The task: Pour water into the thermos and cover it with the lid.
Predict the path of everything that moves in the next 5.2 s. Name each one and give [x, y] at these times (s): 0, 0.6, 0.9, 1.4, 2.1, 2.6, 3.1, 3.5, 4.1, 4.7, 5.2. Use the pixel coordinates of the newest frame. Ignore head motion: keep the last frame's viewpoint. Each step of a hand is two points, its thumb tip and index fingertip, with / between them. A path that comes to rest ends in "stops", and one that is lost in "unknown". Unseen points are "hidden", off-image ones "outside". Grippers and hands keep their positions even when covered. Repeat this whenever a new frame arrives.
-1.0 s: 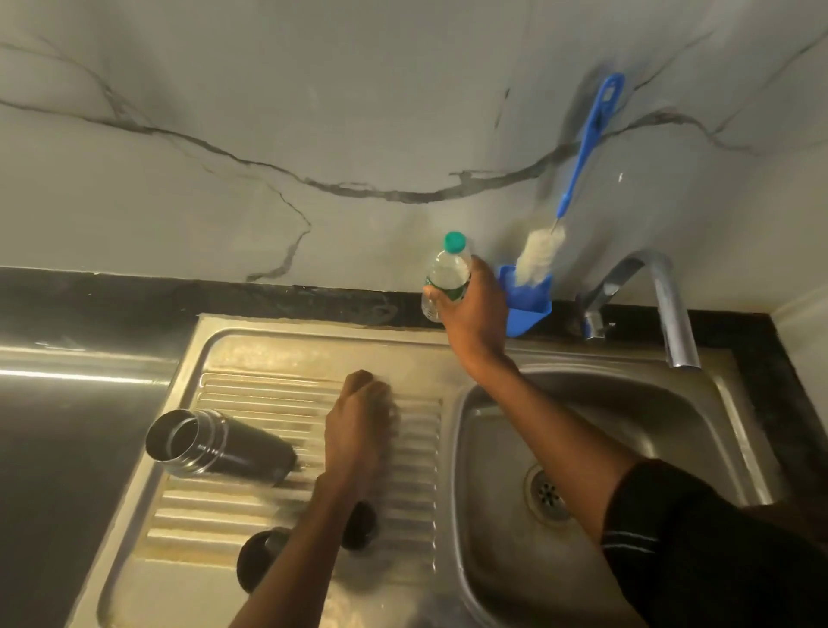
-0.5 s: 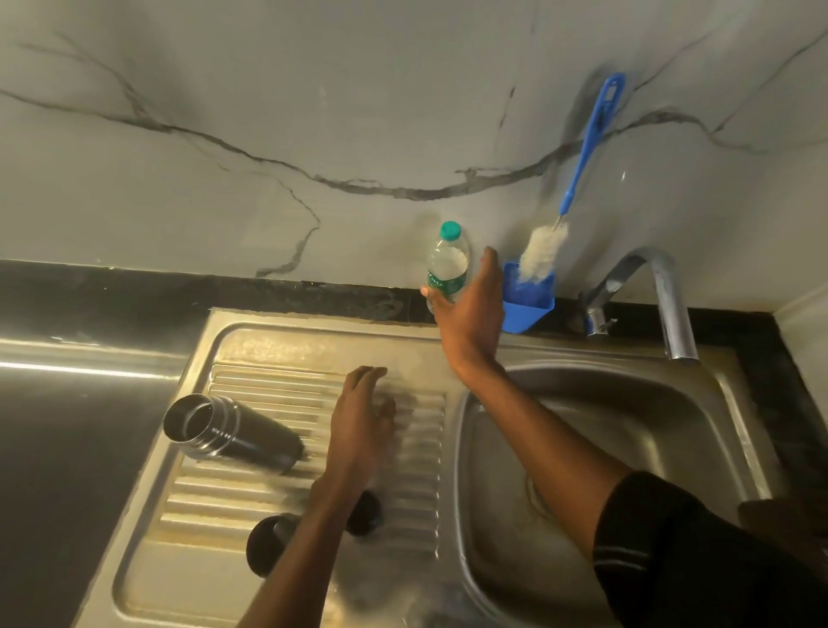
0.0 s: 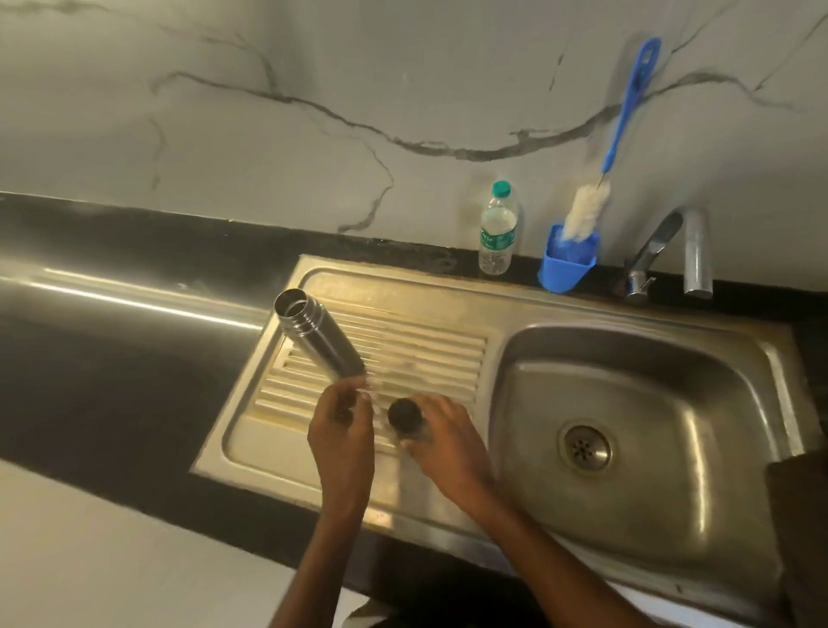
stainless steel thermos body: [323, 339] [323, 339] [319, 335] [358, 329] [475, 359] [486, 373] [488, 375] [484, 372] [477, 370] [434, 368] [373, 360]
black thermos stopper: [406, 417] [446, 370] [455, 368] [459, 328] [564, 316] [564, 341] [548, 349] [544, 348] [533, 345] [475, 337] [404, 323]
left hand: [363, 398]/[367, 381] [322, 370]/[279, 351] [348, 354]/[301, 320] [379, 347]/[349, 315] [493, 397]/[476, 331] [502, 409]/[491, 341] [506, 410]/[497, 342] [501, 405]/[491, 336] [494, 403]/[481, 335] [453, 401]/[434, 336] [385, 393]/[367, 329]
right hand: [402, 441]/[409, 394] [459, 354]/[440, 365] [446, 356]/[446, 364] [443, 345]/[469, 309] [561, 358]/[578, 287] [568, 383]/[573, 313] [541, 380]/[548, 323] [523, 372]/[535, 316] [507, 365]/[523, 306] [450, 358]/[465, 297] [375, 335]/[388, 296]

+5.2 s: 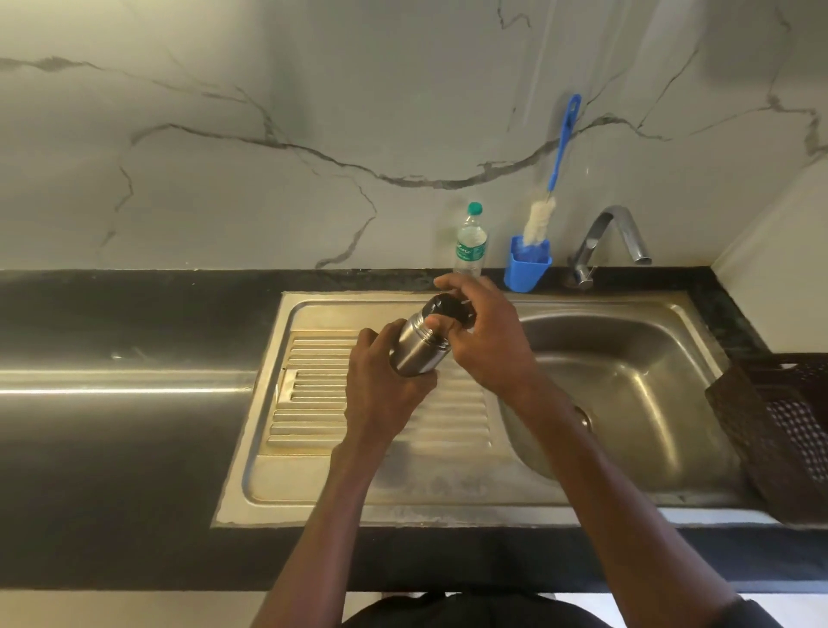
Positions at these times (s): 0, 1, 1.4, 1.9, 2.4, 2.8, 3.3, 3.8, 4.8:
stainless steel thermos body: [410, 355] [315, 381] [397, 362] [481, 355] [485, 355] [472, 353] [462, 347] [471, 349] [479, 347]
black thermos stopper: [446, 309] [331, 336] [408, 320] [502, 317] hidden hidden hidden hidden hidden
steel cup lid with black interior: [378, 437] [374, 439] [503, 350] [565, 336] [548, 315] [532, 315] [514, 310] [526, 310] [528, 311]
left hand: [436, 376]/[408, 324] [343, 391]/[307, 359] [422, 381]/[390, 348] [502, 380]/[477, 333] [506, 374]/[500, 313] [491, 371]/[484, 312] [484, 367]/[474, 310] [493, 368]/[481, 309] [503, 372]/[488, 311]
right hand: [431, 319]/[435, 286] [370, 462]/[360, 426] [495, 349]/[516, 336] [558, 336]/[572, 309] [549, 335]/[541, 292] [529, 324]/[520, 281] [512, 320]/[508, 283] [517, 323]/[508, 275] [519, 313]/[519, 276]

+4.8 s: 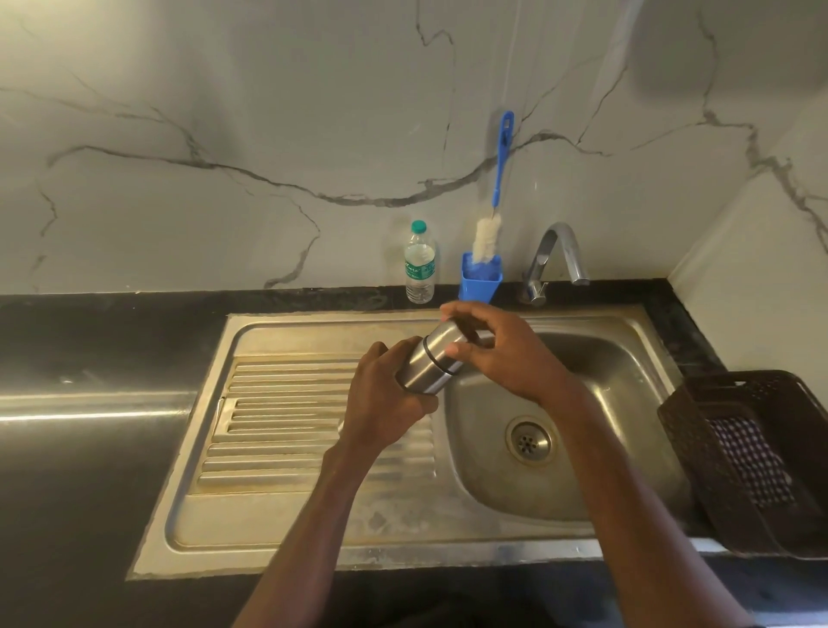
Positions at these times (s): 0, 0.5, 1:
stainless steel thermos body: [411, 377] [407, 379] [333, 368]
steel cup lid with black interior: [449, 343] [444, 347] [339, 325]
left hand: [435, 403]/[422, 338] [435, 395]/[422, 335] [363, 370]/[322, 333]
right hand: [444, 344]/[448, 303] [432, 318]/[439, 316] [370, 292]/[380, 305]

